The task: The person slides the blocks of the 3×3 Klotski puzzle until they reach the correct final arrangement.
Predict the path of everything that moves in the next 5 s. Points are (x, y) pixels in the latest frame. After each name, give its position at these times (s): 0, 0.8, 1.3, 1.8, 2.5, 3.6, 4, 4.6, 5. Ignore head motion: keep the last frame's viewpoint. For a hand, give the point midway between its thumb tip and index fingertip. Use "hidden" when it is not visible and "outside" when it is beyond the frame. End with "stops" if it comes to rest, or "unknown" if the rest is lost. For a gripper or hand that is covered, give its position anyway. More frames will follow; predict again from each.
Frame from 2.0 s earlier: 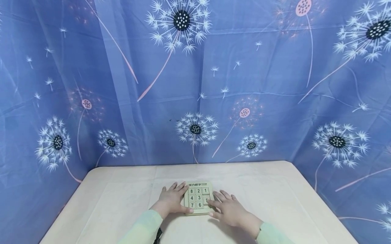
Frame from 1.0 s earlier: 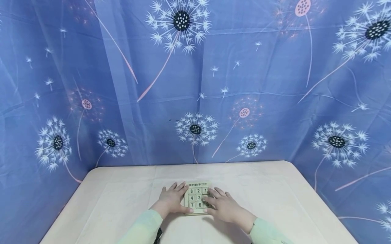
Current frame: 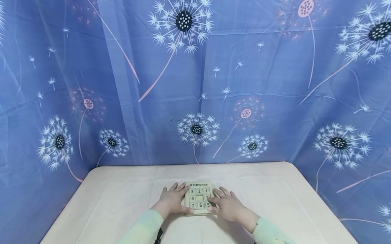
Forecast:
right hand: (210, 204) (203, 197) (203, 202) (204, 202) (208, 195) (203, 196) (208, 201) (209, 200) (208, 197)

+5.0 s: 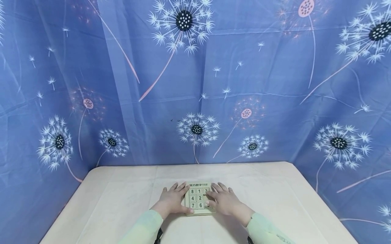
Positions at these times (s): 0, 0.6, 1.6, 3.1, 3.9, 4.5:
right hand: (208, 197) (207, 204) (202, 198) stops

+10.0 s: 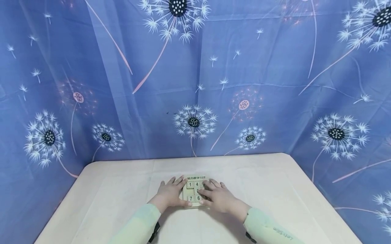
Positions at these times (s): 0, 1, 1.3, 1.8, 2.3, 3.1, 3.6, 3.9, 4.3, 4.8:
right hand: (200, 197) (203, 197) (202, 193) (200, 193) (203, 195) (207, 192) (206, 194) (204, 196) (206, 192) (201, 190)

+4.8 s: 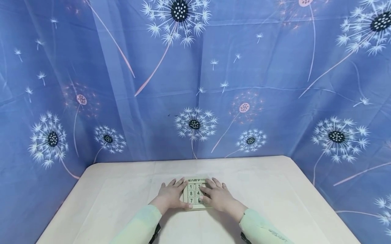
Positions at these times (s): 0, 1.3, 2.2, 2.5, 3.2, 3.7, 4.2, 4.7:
right hand: (202, 192) (203, 194) (202, 192) (200, 192) (201, 199) (201, 199) (203, 201) (208, 193)

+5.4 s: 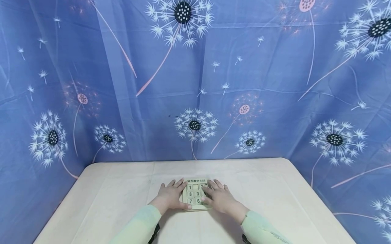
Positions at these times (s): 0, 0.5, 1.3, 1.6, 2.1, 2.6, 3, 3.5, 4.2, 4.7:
number 3 puzzle tile: (198, 194) (198, 194) (198, 194) (198, 194) (205, 194) (205, 193) (204, 193) (204, 193) (206, 200) (206, 201)
right hand: (204, 193) (203, 194) (205, 193) (199, 199) (207, 200) (200, 203) (203, 202) (202, 204) (208, 206) (206, 191)

